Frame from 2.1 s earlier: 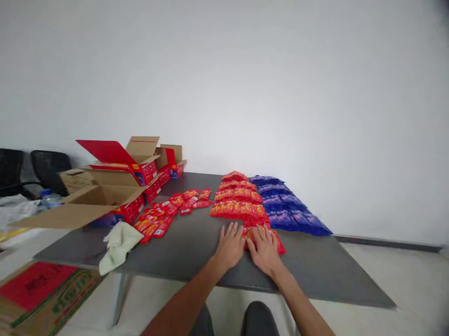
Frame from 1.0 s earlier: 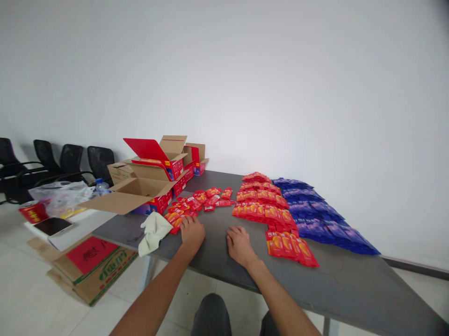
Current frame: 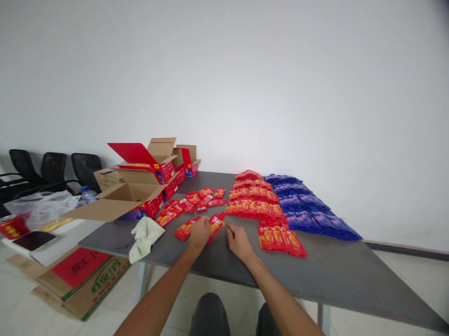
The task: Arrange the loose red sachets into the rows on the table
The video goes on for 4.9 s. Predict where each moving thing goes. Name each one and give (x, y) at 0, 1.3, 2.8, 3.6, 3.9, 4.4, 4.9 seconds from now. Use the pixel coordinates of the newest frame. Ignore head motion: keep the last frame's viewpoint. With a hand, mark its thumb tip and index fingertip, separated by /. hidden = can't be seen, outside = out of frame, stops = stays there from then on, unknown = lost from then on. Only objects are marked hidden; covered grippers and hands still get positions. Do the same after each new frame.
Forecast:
red sachet: (215, 226) (232, 243) (235, 241) (236, 246) (233, 240) (236, 238) (234, 233)
left hand: (206, 221)/(210, 222) (234, 222)/(232, 226) (231, 219)/(231, 224) (235, 223)/(234, 231) (235, 222)/(232, 229) (236, 224)/(233, 231) (236, 228)/(235, 226)
right hand: (228, 230)/(225, 227) (235, 224)/(235, 230) (234, 225)/(234, 230) (238, 223)/(238, 227) (238, 221)/(236, 227) (243, 219)/(240, 227) (242, 221)/(240, 229)

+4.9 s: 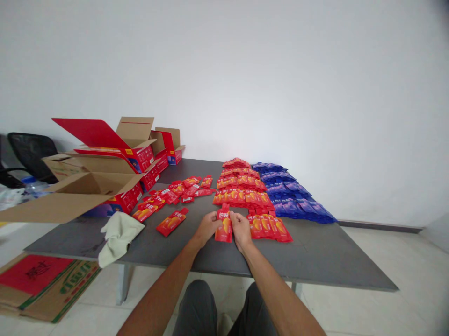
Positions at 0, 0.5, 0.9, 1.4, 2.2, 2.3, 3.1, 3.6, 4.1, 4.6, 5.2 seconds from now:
red sachet: (224, 226) (242, 224) (250, 225) (252, 225) (248, 224) stops
red sachet: (172, 222) (172, 222) (172, 222) (172, 222) (172, 222) (168, 224) (212, 225) (220, 224) (220, 234) (220, 221) (222, 213)
left hand: (226, 220)/(225, 218) (241, 220)/(235, 215) (247, 222)/(247, 220) (247, 224)/(251, 220) (205, 222)/(207, 215) (196, 221)/(196, 214) (210, 214)/(209, 217) (221, 211)/(220, 213) (221, 211)/(219, 218) (217, 209)/(217, 213) (225, 219)/(222, 216)
right hand: (233, 213)/(230, 221) (245, 237)/(247, 219) (257, 237)/(256, 223) (255, 236)/(257, 221) (219, 221)/(216, 218) (215, 221)/(211, 220) (219, 218)/(214, 222) (227, 214)/(225, 214) (225, 214)/(225, 222) (227, 214)/(228, 224) (228, 213)/(226, 216)

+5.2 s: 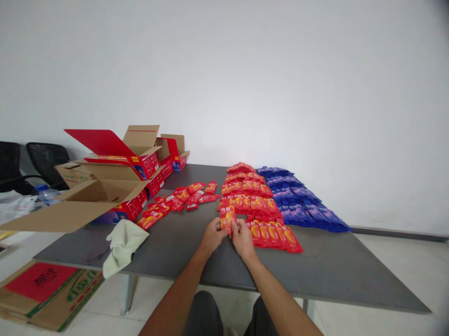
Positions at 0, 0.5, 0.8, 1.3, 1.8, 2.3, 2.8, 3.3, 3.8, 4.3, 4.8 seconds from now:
red sachet: (227, 220) (233, 223) (243, 227) (248, 231) stops
red sachet: (192, 206) (192, 206) (192, 206) (192, 206) (192, 206) (192, 206) (187, 205) (188, 210) (208, 223) (224, 240) (223, 244)
red sachet: (196, 197) (196, 197) (196, 197) (196, 197) (196, 197) (196, 197) (196, 194) (194, 203) (192, 207) stops
left hand: (230, 228)/(227, 224) (233, 235)/(231, 219) (245, 240)/(246, 226) (247, 243)/(245, 231) (249, 245)/(251, 231) (218, 226)/(217, 215) (201, 206)/(199, 198) (196, 214)/(199, 215) (205, 216)/(206, 217) (221, 218)/(220, 218) (221, 219)/(221, 224)
right hand: (234, 222)/(232, 224) (241, 243)/(242, 225) (252, 243)/(252, 229) (256, 246)/(259, 231) (256, 246)/(256, 231) (225, 228)/(221, 221) (211, 224)/(207, 215) (213, 225)/(208, 217) (215, 223)/(213, 217) (229, 229)/(230, 236) (229, 228)/(229, 236)

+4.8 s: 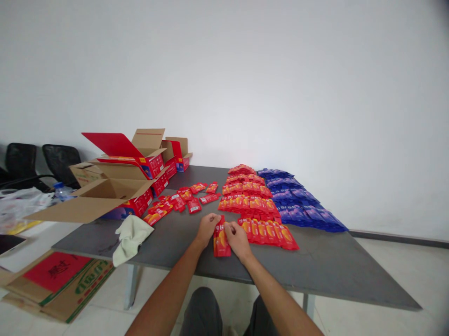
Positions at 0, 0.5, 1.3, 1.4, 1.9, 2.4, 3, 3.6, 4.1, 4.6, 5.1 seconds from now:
red sachet: (222, 239) (220, 240) (222, 236) (223, 235) (230, 228) (236, 228) stops
red sachet: (194, 205) (194, 205) (194, 205) (194, 205) (194, 205) (194, 205) (194, 205) (192, 201) (193, 207) (201, 215) (212, 209)
left hand: (220, 216)/(221, 220) (220, 218)/(220, 225) (220, 217)/(217, 226) (221, 220)/(218, 228) (228, 222)/(227, 228) (233, 223)/(231, 224) (233, 224)/(233, 227) (203, 212)/(203, 206) (203, 215)/(199, 211) (190, 220)/(194, 216) (209, 217)/(208, 213)
right hand: (228, 224)/(227, 231) (224, 220)/(223, 229) (230, 219)/(229, 227) (231, 219)/(230, 226) (248, 226)/(244, 216) (237, 233)/(236, 224) (239, 233)/(238, 223) (211, 222)/(207, 215) (213, 223)/(208, 216) (212, 220)/(207, 219) (217, 214)/(213, 217)

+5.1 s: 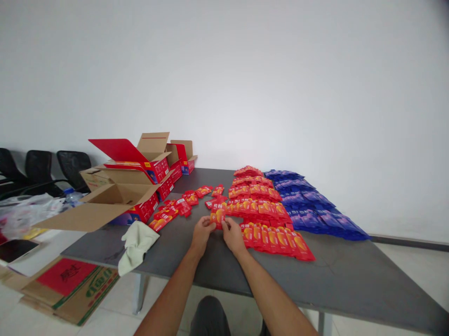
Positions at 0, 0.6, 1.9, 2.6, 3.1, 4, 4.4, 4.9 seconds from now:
red sachet: (218, 216) (216, 218) (214, 242) (227, 234) (241, 236) (231, 230) (235, 230) (240, 231)
left hand: (216, 224)/(215, 219) (218, 228)/(217, 223) (214, 223)/(214, 226) (227, 227)/(222, 222) (234, 227)/(235, 227) (226, 220)/(228, 225) (213, 209)/(215, 202) (205, 210)/(207, 212)
right hand: (224, 221)/(220, 224) (219, 224)/(222, 229) (218, 224)/(218, 232) (243, 225)/(238, 219) (241, 247)/(242, 231) (235, 228)/(229, 218) (219, 218)/(214, 212) (220, 219)/(214, 212)

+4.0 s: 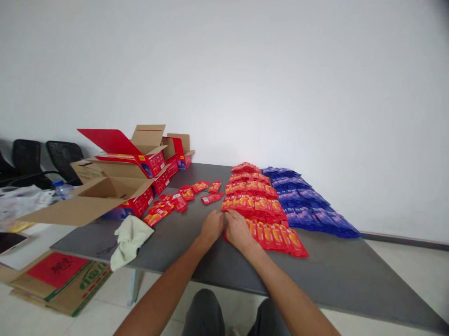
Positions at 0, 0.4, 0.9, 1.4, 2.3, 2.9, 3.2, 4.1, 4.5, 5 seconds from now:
red sachet: (227, 227) (231, 227) (236, 227) hidden hidden hidden hidden hidden hidden hidden
red sachet: (212, 199) (212, 197) (203, 201) (212, 210) (228, 230) (229, 229) (231, 230) (228, 226) stops
left hand: (222, 216)/(224, 221) (209, 206)/(211, 198) (201, 206)/(203, 208) (209, 219)/(209, 219) (225, 236)/(222, 223) (226, 235)/(225, 232) (233, 243)/(233, 227) (230, 231)/(230, 225) (200, 218)/(204, 215) (181, 209)/(182, 208)
right hand: (231, 225)/(224, 215) (215, 215)/(210, 208) (215, 215)/(210, 209) (217, 211)/(218, 214) (234, 245)/(235, 231) (241, 244)/(237, 233) (243, 244)/(238, 232) (235, 233)/(231, 226) (205, 218)/(200, 214) (195, 214)/(191, 212)

